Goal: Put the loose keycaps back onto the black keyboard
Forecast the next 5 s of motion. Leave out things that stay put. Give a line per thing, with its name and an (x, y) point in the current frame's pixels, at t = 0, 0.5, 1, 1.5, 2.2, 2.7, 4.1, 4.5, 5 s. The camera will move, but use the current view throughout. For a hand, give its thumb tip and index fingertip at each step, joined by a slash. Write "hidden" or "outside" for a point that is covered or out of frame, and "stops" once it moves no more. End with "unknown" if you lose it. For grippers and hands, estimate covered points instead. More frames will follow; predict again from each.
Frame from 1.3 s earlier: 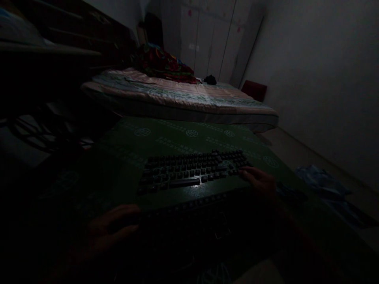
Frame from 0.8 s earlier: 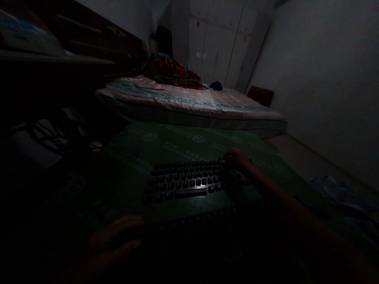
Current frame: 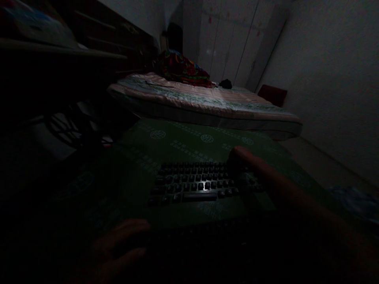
small black keycap: (230, 161) (228, 160) (239, 163) (258, 211) (257, 208) (257, 210) (269, 224) (270, 225) (271, 229)
left hand: (140, 247)/(146, 229) (139, 250)/(145, 229) (146, 243)/(148, 224) (151, 243)/(150, 223) stops
right hand: (232, 161)/(233, 162) (229, 161)/(231, 162) (241, 167)/(237, 167) (258, 218)/(253, 218) (258, 215)/(255, 218) (260, 218)/(256, 222) (261, 223)/(255, 219) (262, 225)/(256, 216) (261, 227)/(256, 221)

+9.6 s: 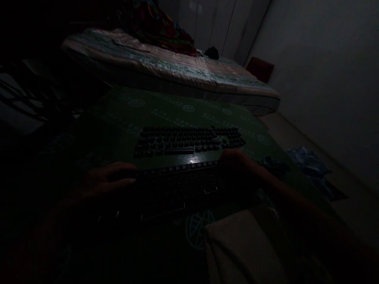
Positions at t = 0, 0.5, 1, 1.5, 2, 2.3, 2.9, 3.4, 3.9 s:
right hand: (223, 164)/(221, 166) (221, 170)/(217, 166) (225, 167)/(221, 162) (222, 169)/(218, 164) (220, 170)/(216, 162) (219, 171)/(215, 163) (206, 175)/(206, 165) (199, 177)/(199, 167) (191, 178)/(192, 168)

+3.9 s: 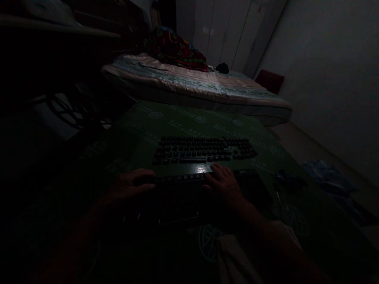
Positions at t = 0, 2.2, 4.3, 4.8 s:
small black keycap: hidden (221, 139) (226, 250) (223, 251)
left hand: (156, 185)/(157, 178) (144, 192)/(147, 182) unknown
right hand: (204, 186)/(205, 176) (222, 136)/(223, 137) (231, 260)/(225, 261) (230, 258)/(225, 261)

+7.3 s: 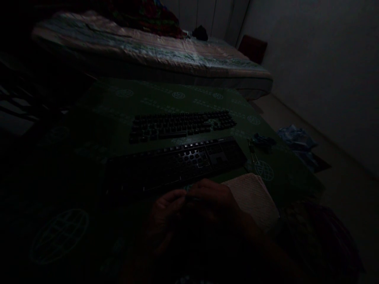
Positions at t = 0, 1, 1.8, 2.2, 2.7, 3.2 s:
small black keycap: (186, 194) (216, 163) (216, 140) stops
right hand: (192, 204)/(184, 201) (219, 169)/(214, 169) (218, 143)/(216, 144) stops

